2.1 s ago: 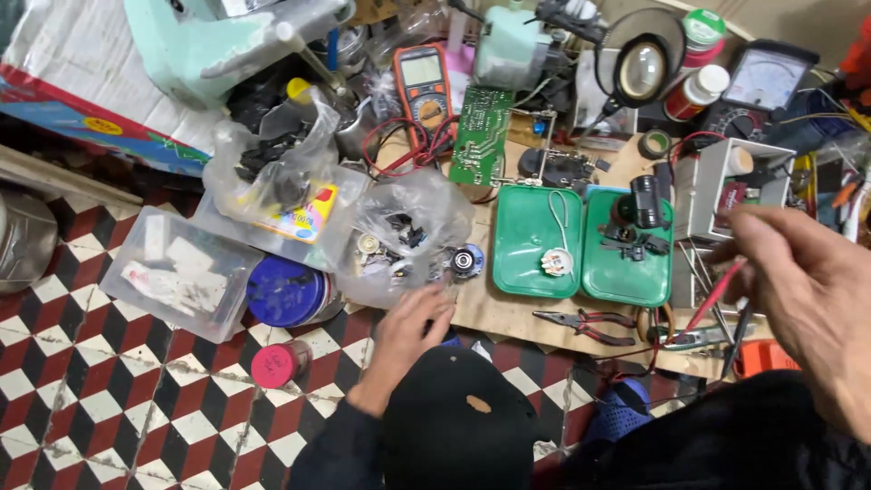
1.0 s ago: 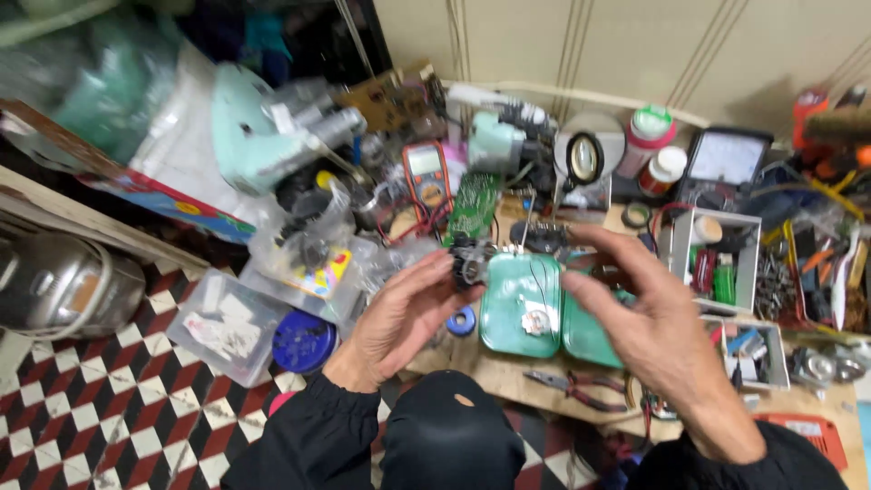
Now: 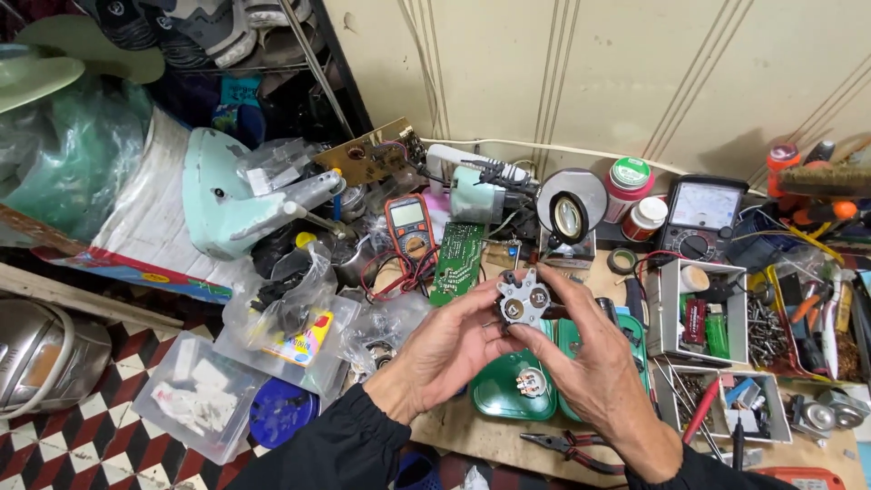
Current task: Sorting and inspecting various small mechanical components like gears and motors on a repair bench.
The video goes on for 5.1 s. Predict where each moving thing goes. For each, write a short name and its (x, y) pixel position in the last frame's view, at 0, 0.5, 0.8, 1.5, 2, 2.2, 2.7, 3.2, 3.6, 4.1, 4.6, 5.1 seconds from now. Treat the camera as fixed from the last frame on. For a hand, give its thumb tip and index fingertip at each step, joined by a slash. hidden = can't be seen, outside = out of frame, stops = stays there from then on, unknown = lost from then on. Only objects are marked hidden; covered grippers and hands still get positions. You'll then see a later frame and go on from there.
black round coupler with metal plate: (523, 298) (520, 303) (521, 302) (526, 302) (528, 305) (531, 305) (532, 306) (534, 307) (530, 310) (527, 314) stops
left hand: (494, 294)/(526, 275) (491, 296)/(518, 281) (492, 296)/(515, 288) (498, 299)/(519, 283) (506, 306)/(521, 284) (507, 309)/(521, 282) (512, 317)/(522, 282) (528, 337)/(529, 286) (527, 341)/(526, 290) (528, 341)/(524, 295) stops
right hand: (520, 339)/(539, 270) (525, 346)/(539, 280) (526, 348)/(540, 283) (537, 337)/(542, 285) (547, 337)/(539, 283) (548, 339)/(543, 282) (549, 347)/(546, 285) (573, 326)/(547, 297) (573, 317)/(548, 300) (567, 317)/(539, 302) stops

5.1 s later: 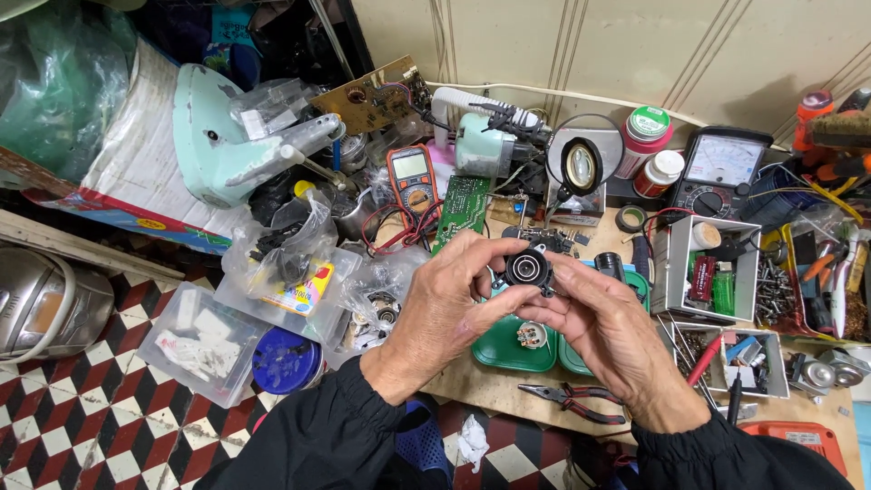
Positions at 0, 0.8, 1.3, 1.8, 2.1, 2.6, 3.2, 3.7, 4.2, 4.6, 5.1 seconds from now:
left hand: (526, 297)/(526, 249) (527, 298)/(525, 251) (526, 295)/(523, 249) (519, 292)/(519, 244) (519, 292)/(518, 243) (514, 284)/(515, 243) (502, 276)/(520, 245) (501, 272)/(519, 246) (492, 258)/(516, 245) (496, 272)/(517, 249) (491, 270)/(515, 246)
right hand: (568, 271)/(540, 257) (566, 273)/(538, 261) (568, 272)/(543, 258) (567, 274)/(547, 255) (558, 279)/(544, 252) (540, 297)/(542, 240) (526, 312)/(537, 238) (523, 312)/(538, 238) (517, 312)/(533, 242) stops

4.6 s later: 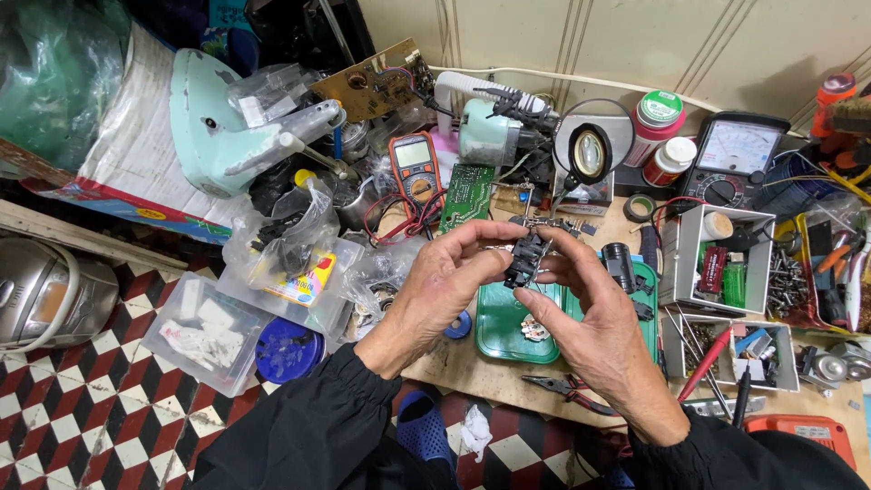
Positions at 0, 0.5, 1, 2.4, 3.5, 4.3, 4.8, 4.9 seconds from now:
black round coupler with metal plate: (525, 259) (523, 259) (540, 249) (344, 250) (395, 262) (366, 277) (366, 208) (364, 209)
clear plastic bag of small parts: (381, 282) (381, 282) (381, 282) (329, 306) (378, 291) (349, 309) (386, 305) (387, 304)
left hand: (501, 264)/(522, 240) (496, 261)/(520, 237) (382, 206)/(396, 185) (294, 378)/(320, 379) (341, 317)/(346, 307) (415, 311)/(422, 305) (376, 302)/(376, 297) (368, 304)/(365, 300)
right hand: (522, 305)/(541, 234) (519, 304)/(537, 234) (540, 285)/(555, 221) (355, 228)/(345, 234) (390, 245)/(417, 225) (371, 257)/(361, 257) (385, 191)/(358, 187) (382, 190)/(356, 186)

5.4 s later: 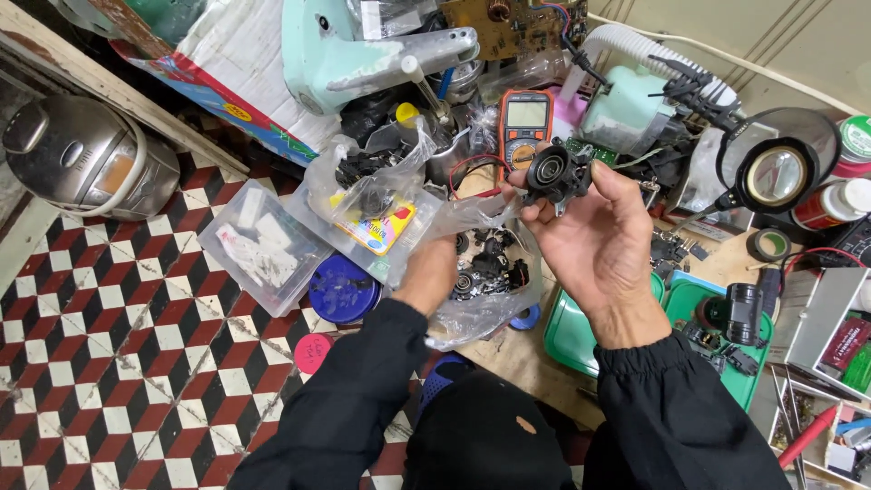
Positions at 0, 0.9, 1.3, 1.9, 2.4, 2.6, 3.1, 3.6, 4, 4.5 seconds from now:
black round coupler with metal plate: (557, 174) (529, 192) (513, 210) (550, 209) (544, 217) (544, 223) (549, 228) (555, 231) (541, 235) (529, 239)
clear plastic bag of small parts: (480, 272) (474, 280) (470, 283) (473, 296) (477, 292) (482, 297) (480, 290) (481, 291) (477, 290) (477, 285)
left hand: (448, 256)/(458, 246) (430, 251)/(438, 243) (469, 273)/(467, 267) (492, 372)/(499, 363) (485, 339)/(487, 326) (474, 312)/(469, 298) (497, 304)/(494, 293) (480, 302)/(474, 296) (461, 295)/(460, 300) (458, 263)/(445, 272)
right hand: (604, 156)/(551, 151) (565, 180)/(525, 166) (547, 197)/(511, 182) (589, 209)/(537, 179) (580, 217)/(537, 185) (578, 223)/(536, 190) (583, 227)/(545, 195) (590, 229)/(552, 197) (573, 233)/(542, 204) (558, 239)/(531, 205)

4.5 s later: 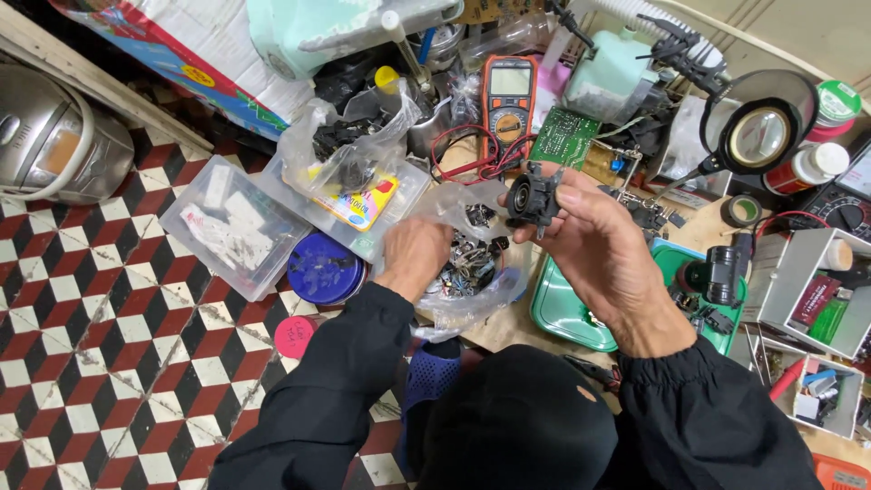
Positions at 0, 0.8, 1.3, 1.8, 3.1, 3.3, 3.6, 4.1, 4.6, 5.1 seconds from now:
black round coupler with metal plate: (532, 199) (535, 194) (547, 192) (548, 189) (838, 205) (829, 208) (593, 283) (592, 295) (592, 306) (591, 316)
clear plastic bag of small parts: (465, 256) (460, 258) (459, 254) (462, 252) (521, 238) (521, 238) (476, 254) (467, 262) (469, 265) (477, 270)
left hand: (446, 233)/(433, 243) (456, 257)/(442, 246) (460, 255)/(450, 217) (468, 257)/(460, 207) (627, 270)/(608, 219) (556, 236)/(553, 218) (442, 269)/(441, 261) (442, 286)/(446, 272) (454, 262)/(427, 257) (437, 249)/(425, 240)
right hand: (564, 197)/(533, 164) (570, 193)/(535, 160) (582, 191)/(548, 159) (584, 186)/(551, 158) outside/(832, 187) outside/(836, 193) (625, 266)/(567, 245) (498, 352)/(502, 313) (515, 361)/(512, 322) (599, 330)/(581, 256)

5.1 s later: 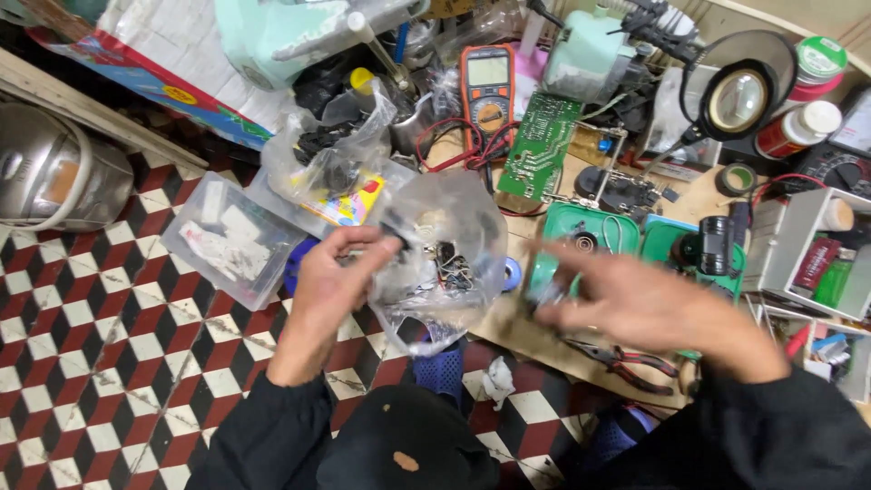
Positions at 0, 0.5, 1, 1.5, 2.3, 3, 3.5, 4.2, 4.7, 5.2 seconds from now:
black round coupler with metal plate: (547, 295) (792, 198) (740, 197) (728, 204) (569, 257) (487, 298) (478, 249) (517, 262) hidden hidden
clear plastic bag of small parts: (438, 263) (462, 268) (437, 262) (436, 259) (436, 259) (459, 253) (423, 270) (448, 252) (441, 259) (444, 258)
small black round coupler: hidden hidden hidden (474, 260) (547, 283) (547, 283) (547, 283) (547, 283) (547, 283) hidden
left hand: (394, 246)/(387, 238) (439, 346)/(420, 338) (405, 290)/(383, 274) (463, 295)/(455, 253) (388, 272)/(378, 278) (434, 262)/(439, 260) (348, 317)/(347, 301) (433, 227)/(425, 233) (414, 292)/(414, 275) (418, 268)/(403, 277)
right hand: (551, 307)/(536, 239) (857, 174)/(778, 149) (798, 175)/(748, 147) (781, 187)/(746, 156) (581, 257)/(553, 226) (470, 286)/(496, 251) (481, 241)/(477, 215) (496, 235)/(473, 245) (476, 328)/(474, 294) (491, 313)/(496, 281)

